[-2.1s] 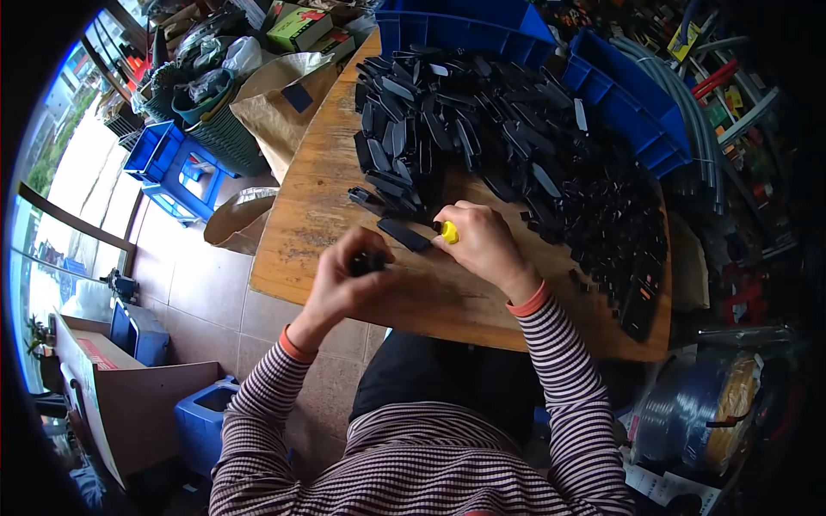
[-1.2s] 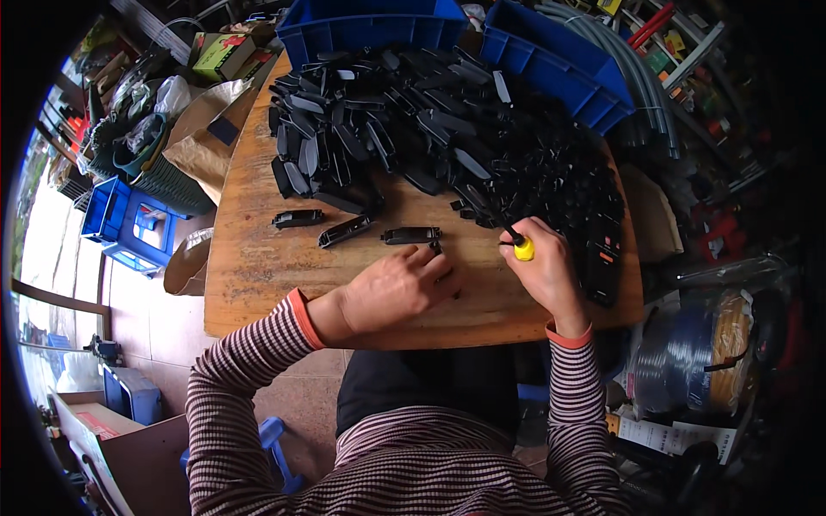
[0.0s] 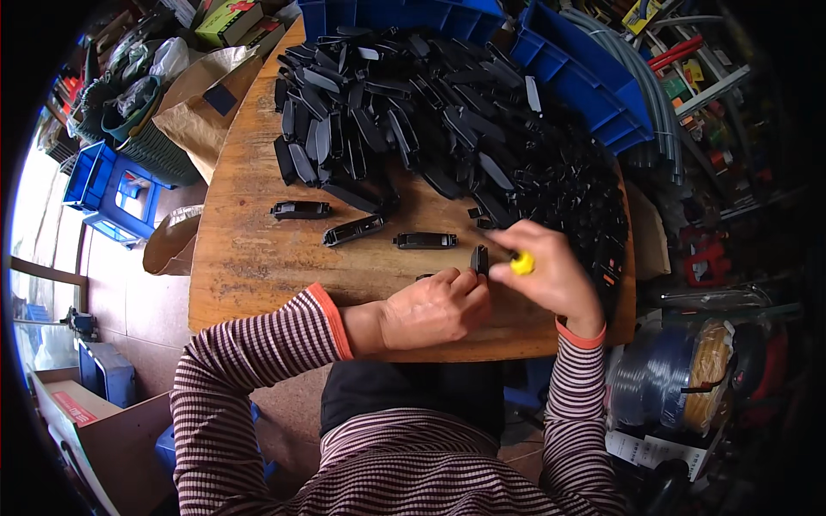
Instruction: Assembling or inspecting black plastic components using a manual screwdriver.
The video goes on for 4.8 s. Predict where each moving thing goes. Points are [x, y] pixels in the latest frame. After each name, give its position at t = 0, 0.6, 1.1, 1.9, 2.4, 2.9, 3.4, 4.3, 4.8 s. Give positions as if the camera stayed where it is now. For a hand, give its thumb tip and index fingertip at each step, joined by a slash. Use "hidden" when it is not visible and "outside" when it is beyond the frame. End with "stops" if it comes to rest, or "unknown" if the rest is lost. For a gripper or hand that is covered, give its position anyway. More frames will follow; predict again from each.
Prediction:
yellow and black screwdriver: [520, 263] [569, 266] [552, 277] [532, 275] [497, 273] [569, 233] [564, 288] [548, 280] [525, 267]
black plastic shell: [426, 240] [426, 240] [426, 240] [492, 265] [491, 266] [491, 267] hidden hidden hidden
black plastic shell: [354, 230] [354, 230] [354, 230] [354, 230] [354, 230] [354, 230] [394, 239] [459, 255] [489, 258]
left hand: [460, 313]/[473, 296] [467, 296]/[495, 289] [492, 68]/[516, 40] [459, 313]/[497, 297] [461, 317]/[484, 301] [465, 317]/[487, 299] [384, 247]/[400, 220] [423, 264]/[428, 231] [457, 303]/[474, 265]
right hand: [500, 257]/[500, 245] [547, 258]/[554, 249] [540, 277]/[549, 267] [518, 269]/[525, 259] [500, 264]/[501, 257] [539, 209]/[539, 208] [549, 286]/[557, 274] [526, 272]/[535, 267] [504, 257]/[516, 252]

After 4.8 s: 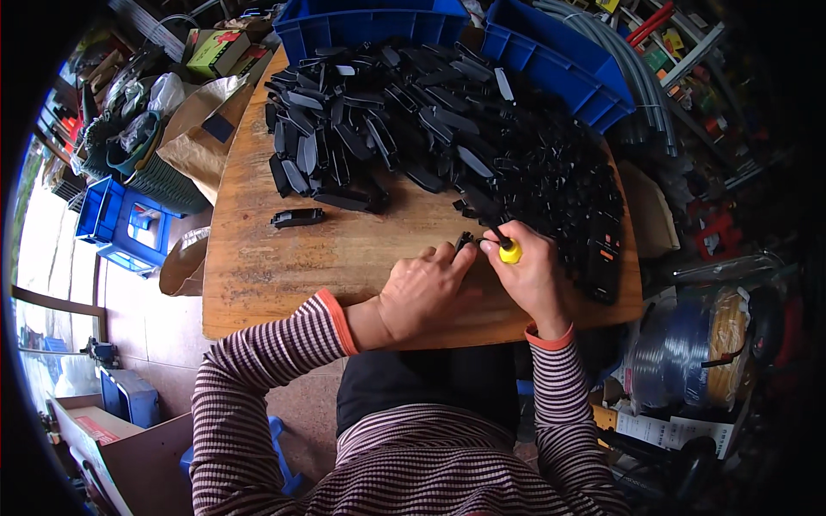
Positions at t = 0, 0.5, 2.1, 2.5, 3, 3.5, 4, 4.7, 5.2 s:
yellow and black screwdriver: [508, 250] [469, 255] [537, 240] [585, 273] [629, 259] [520, 236] [513, 255] [499, 260] [512, 261]
left hand: [449, 294]/[461, 255] [445, 301]/[463, 281] [471, 227]/[484, 207] [460, 246]/[479, 236] [441, 302]/[474, 288] [456, 301]/[490, 284] [461, 308]/[485, 288] [459, 311]/[478, 290] [459, 311]/[479, 291]
right hand: [487, 243]/[497, 237] [470, 244]/[472, 235] [523, 244]/[530, 223] [567, 263]/[578, 248] [613, 261]/[614, 251] [511, 234]/[515, 224] [499, 251]/[505, 240] [491, 255]/[492, 241] [496, 258]/[501, 244]

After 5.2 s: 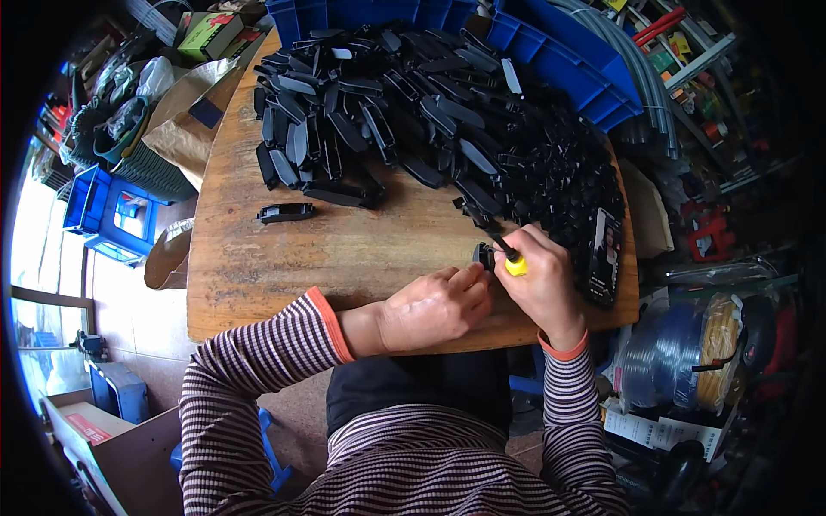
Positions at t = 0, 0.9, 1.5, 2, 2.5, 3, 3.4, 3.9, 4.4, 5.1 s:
yellow and black screwdriver: [515, 263] [522, 213] [564, 230] [524, 252] [524, 236] [539, 258] [512, 261] [486, 270] [585, 224] [551, 269]
black plastic shell: hidden hidden hidden hidden hidden [456, 263] [470, 252] [471, 254] [469, 255] hidden
left hand: [457, 313]/[478, 292] [457, 317]/[477, 296] [464, 306]/[483, 290] [371, 216]/[396, 198] [385, 201]/[408, 169] [433, 301]/[434, 287] [439, 296]/[468, 281] [449, 312]/[460, 299] [454, 311]/[478, 293] [383, 223]/[398, 203]
right hand: [498, 259]/[504, 245] [510, 202]/[513, 191] [520, 208]/[533, 203] [519, 250]/[524, 236] [511, 246]/[519, 231] [517, 255]/[526, 244] [491, 256]/[501, 247] [485, 260]/[481, 250] [532, 203]/[536, 201] [529, 264]/[539, 258]

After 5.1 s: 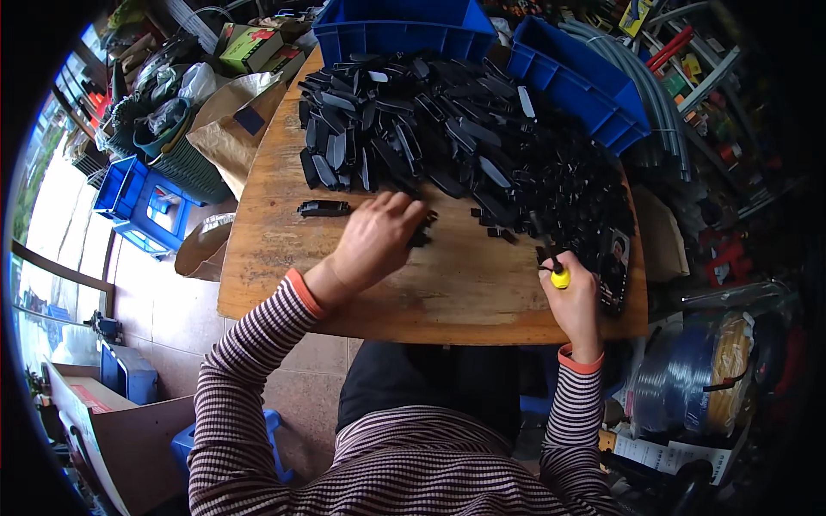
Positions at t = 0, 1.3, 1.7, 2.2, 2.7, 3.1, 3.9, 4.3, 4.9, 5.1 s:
yellow and black screwdriver: [559, 275] [516, 259] [524, 265] [562, 216] [522, 231] [536, 231] [517, 245] [517, 247] [516, 256] [525, 251]
left hand: [406, 226]/[420, 207] [472, 307]/[500, 284] [469, 308]/[493, 289] [483, 301]/[501, 290] [439, 200]/[462, 186] [459, 257]/[481, 250] [458, 284]/[474, 264] [475, 291]/[487, 274] [458, 299]/[482, 282] [466, 309]/[490, 288]
right hand: [538, 269]/[548, 264] [509, 258]/[512, 248] [513, 256]/[515, 250] [526, 209]/[533, 208] [514, 239]/[513, 225] [523, 241]/[525, 228] [514, 249]/[516, 235] [518, 252]/[519, 239] [507, 258]/[515, 251] [508, 253]/[517, 244]

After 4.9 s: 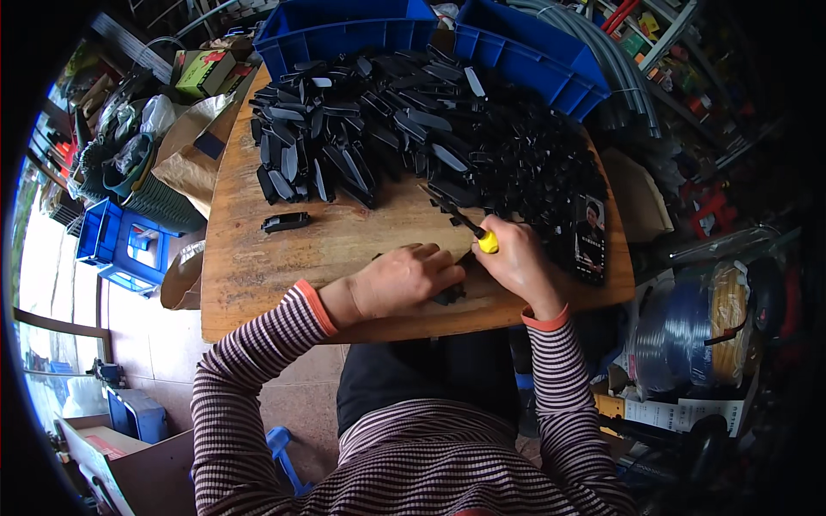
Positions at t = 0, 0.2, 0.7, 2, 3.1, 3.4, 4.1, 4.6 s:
yellow and black screwdriver: [487, 240] [495, 233] [479, 280] [523, 245] [511, 249] [487, 238] [465, 246] [513, 191]
left hand: [434, 291]/[455, 270] [444, 300]/[464, 276] [448, 318]/[465, 299] [372, 28]/outside [422, 279]/[444, 250] [439, 285]/[463, 264] [435, 297]/[455, 275] [435, 296]/[462, 269]
right hand: [478, 243]/[486, 235] [478, 238]/[485, 227] [472, 269]/[476, 260] [511, 251]/[519, 237] [491, 245]/[501, 237] [470, 234]/[478, 225] [466, 243]/[461, 232] [472, 177]/[477, 176]

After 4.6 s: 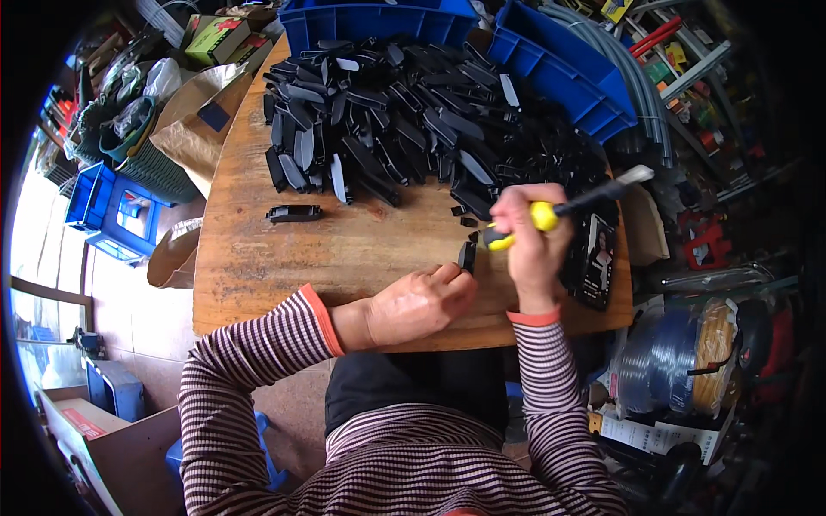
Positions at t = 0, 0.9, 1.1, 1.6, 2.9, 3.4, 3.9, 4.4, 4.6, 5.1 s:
yellow and black screwdriver: [543, 215] [481, 248] [485, 247] [486, 253] [503, 265] [511, 263] [497, 265] [524, 221] [544, 218] [479, 223]
black plastic shell: hidden [415, 219] [399, 213] [431, 235] [472, 264] [474, 260] [474, 261] [476, 261] [474, 257] hidden
left hand: [442, 308]/[473, 284] [399, 220]/[410, 205] [394, 228]/[397, 201] [402, 266]/[419, 247] [448, 320]/[476, 293] [451, 315]/[475, 292] [456, 317]/[480, 293] [454, 316]/[468, 301] [458, 310]/[478, 292] [367, 237]/[373, 221]
right hand: [504, 195]/[508, 193] [476, 248]/[477, 237] [480, 247]/[481, 240] [477, 258]/[481, 245] [495, 268]/[494, 255] [492, 263]/[497, 247] [485, 263]/[488, 251] [508, 202]/[514, 201] [510, 201]/[513, 202] [469, 221]/[474, 210]

